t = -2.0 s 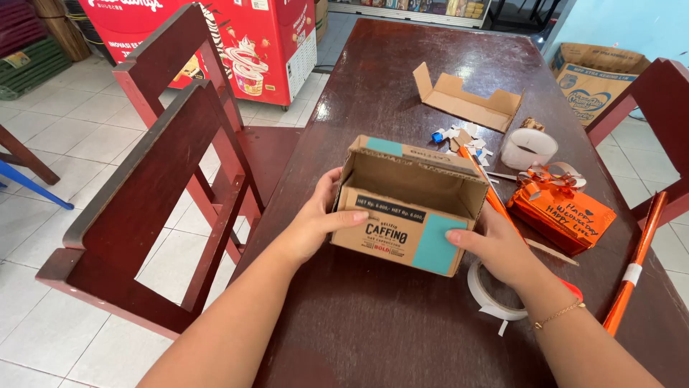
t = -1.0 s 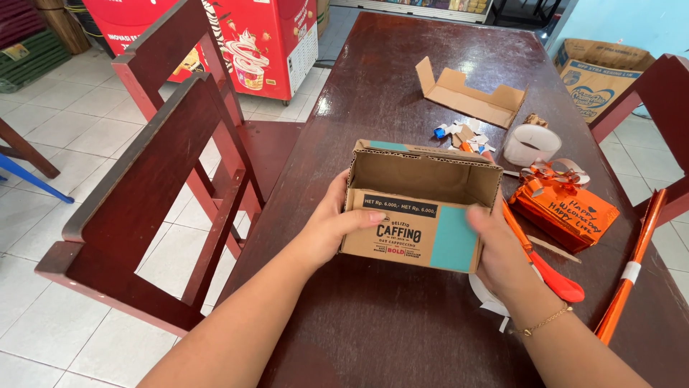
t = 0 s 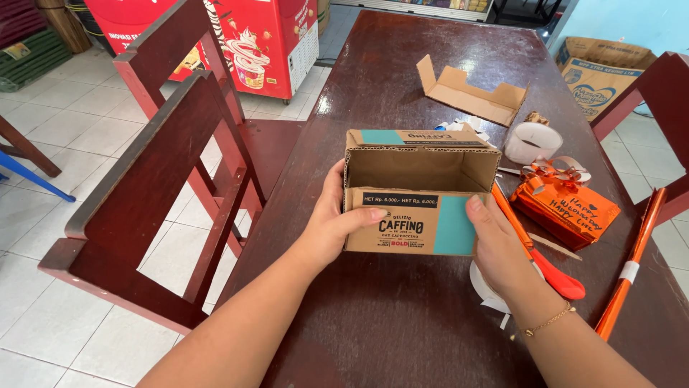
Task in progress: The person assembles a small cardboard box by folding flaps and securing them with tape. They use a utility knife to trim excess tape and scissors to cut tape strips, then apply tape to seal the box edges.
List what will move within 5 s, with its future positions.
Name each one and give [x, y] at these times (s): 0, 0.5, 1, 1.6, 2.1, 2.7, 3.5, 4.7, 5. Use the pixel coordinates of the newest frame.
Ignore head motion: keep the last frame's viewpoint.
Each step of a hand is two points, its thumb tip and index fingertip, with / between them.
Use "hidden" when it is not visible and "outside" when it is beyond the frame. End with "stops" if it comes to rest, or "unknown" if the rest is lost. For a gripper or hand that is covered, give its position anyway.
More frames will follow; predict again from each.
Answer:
brown and teal Caffino cardboard box: [419, 194] [418, 195] [418, 195] [424, 165] [394, 159] [373, 182] [384, 190] stops
orange-red utility knife: [549, 272] [549, 272] [549, 272] [549, 272] [549, 272] [549, 272] [549, 272] [555, 252] [594, 259]
left hand: [377, 212]/[361, 157] [378, 210]/[362, 158] [376, 209]/[360, 158] [413, 227]/[375, 165] [398, 213]/[379, 170] [367, 205]/[360, 190] [386, 237]/[393, 186] [385, 236]/[388, 185] [385, 235]/[388, 183]
right hand: [476, 199]/[455, 184] [475, 200]/[460, 180] [473, 201]/[458, 181] [460, 211]/[462, 178] [426, 225]/[454, 179] [404, 241]/[426, 237] [421, 223]/[431, 220] [558, 274]/[560, 254] [595, 309]/[575, 235]

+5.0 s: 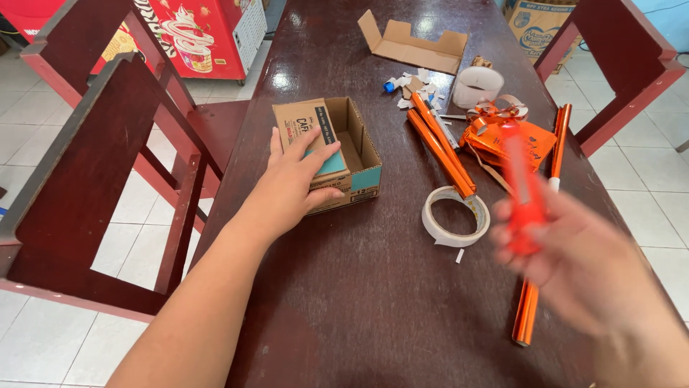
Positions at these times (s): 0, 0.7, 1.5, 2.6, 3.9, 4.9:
orange-red utility knife: [520, 185] [386, 209] [378, 212] [369, 206] [364, 215] [367, 220]
left hand: [339, 199]/[335, 146] [344, 194]/[336, 143] [343, 193]/[334, 142] [347, 184]/[335, 142] stops
right hand: [532, 234]/[513, 169] [395, 249]/[402, 201] [390, 254]/[394, 200] [379, 248]/[381, 194] [378, 256]/[380, 202] [379, 265]/[380, 213]

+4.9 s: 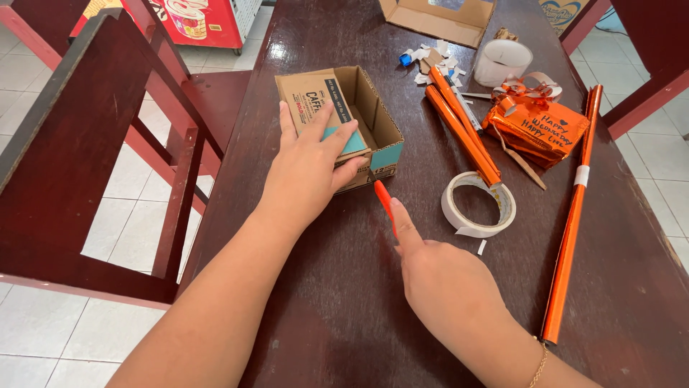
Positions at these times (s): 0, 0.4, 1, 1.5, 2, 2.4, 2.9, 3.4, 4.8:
brown and teal Caffino cardboard box: [340, 128] [340, 127] [342, 127] [342, 129] [342, 126] [340, 125] [331, 128] [319, 142] [319, 142]
orange-red utility knife: [390, 209] [379, 206] [381, 211] [383, 218] [401, 221] [481, 167] [442, 174] [400, 166] [399, 170]
left hand: [360, 165]/[352, 123] [362, 165]/[350, 123] [363, 164]/[353, 123] [364, 165]/[354, 125] [362, 163]/[352, 121] [368, 172]/[350, 115] [408, 182]/[397, 151] [412, 180]/[424, 172] [413, 180]/[419, 183]
right hand: [399, 257]/[401, 201] [387, 244]/[387, 194] [388, 253]/[390, 203] [392, 260]/[392, 210] [416, 267]/[418, 210] [510, 193]/[461, 171] [473, 207]/[441, 187] [455, 214]/[441, 199] [466, 205]/[463, 191]

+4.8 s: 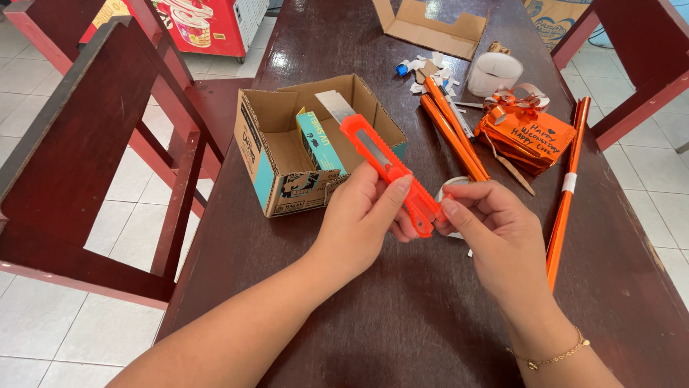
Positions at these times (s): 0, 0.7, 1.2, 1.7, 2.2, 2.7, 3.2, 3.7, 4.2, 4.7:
brown and teal Caffino cardboard box: [318, 144] [318, 144] [318, 144] [320, 152] [330, 144] [343, 145] [338, 155] [345, 157] [326, 158] [326, 159]
orange-red utility knife: [389, 169] [370, 161] [405, 173] [433, 101] [417, 115] [404, 127] [425, 113] [427, 118] [416, 116] [377, 136]
left hand: [401, 178]/[407, 182] [385, 169]/[390, 175] [414, 192]/[398, 187] [251, 121]/[235, 147] [311, 146]/[283, 107] [352, 205]/[327, 125] [319, 199]/[334, 140] [369, 210]/[324, 141] [297, 157]/[322, 137] [329, 157]/[327, 139]
right hand: [451, 204]/[449, 191] [416, 233]/[427, 196] [418, 233]/[418, 208] [408, 142]/[420, 149] [392, 153]/[408, 160] [389, 154]/[395, 147] [407, 142]/[405, 146] [413, 142]/[410, 137] [401, 147]/[406, 123] [378, 154]/[385, 167]

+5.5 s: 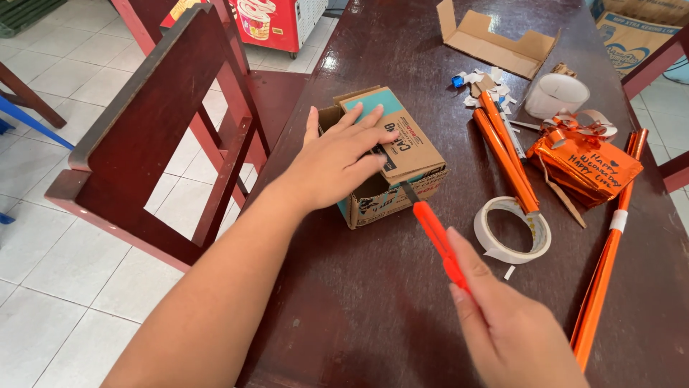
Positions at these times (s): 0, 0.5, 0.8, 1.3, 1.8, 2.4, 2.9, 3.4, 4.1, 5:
orange-red utility knife: [439, 241] [425, 246] [423, 245] [418, 238] [405, 234] [400, 243] [397, 248] [399, 255] [516, 258] [456, 185]
left hand: [380, 160]/[394, 136] [370, 213]/[389, 135] [368, 211]/[389, 136] [369, 210]/[390, 136] [371, 211]/[388, 137] [371, 211]/[389, 136] [369, 211]/[390, 137] [368, 210]/[388, 139] [368, 211]/[387, 137] [436, 198]/[381, 123]
right hand: [451, 294]/[455, 226] [441, 298]/[441, 231] [438, 298]/[437, 226] [434, 296]/[430, 222] [426, 286]/[418, 219] [417, 291]/[408, 231] [415, 292]/[407, 233] [417, 299]/[406, 240] [525, 306]/[530, 241] [410, 223]/[459, 135]

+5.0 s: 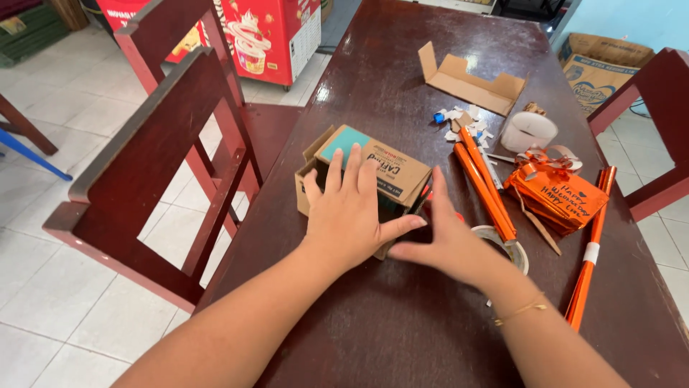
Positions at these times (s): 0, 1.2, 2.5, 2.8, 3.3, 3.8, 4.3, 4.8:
brown and teal Caffino cardboard box: [364, 186] [371, 196] [363, 204] [366, 203] [393, 167] [373, 155] [392, 187] [383, 183]
left hand: [418, 225]/[367, 158] [394, 192]/[371, 166] [387, 181]/[373, 159] [387, 180]/[374, 155] [417, 214]/[370, 146] [405, 204]/[326, 130] [342, 202]/[334, 118] [341, 176]/[331, 144]
right hand: [395, 248]/[438, 167] [395, 237]/[422, 185] [393, 235]/[424, 194] [400, 227]/[428, 194] [427, 197]/[435, 198] [401, 218]/[398, 203] [460, 191]/[478, 168] [438, 198]/[445, 172]

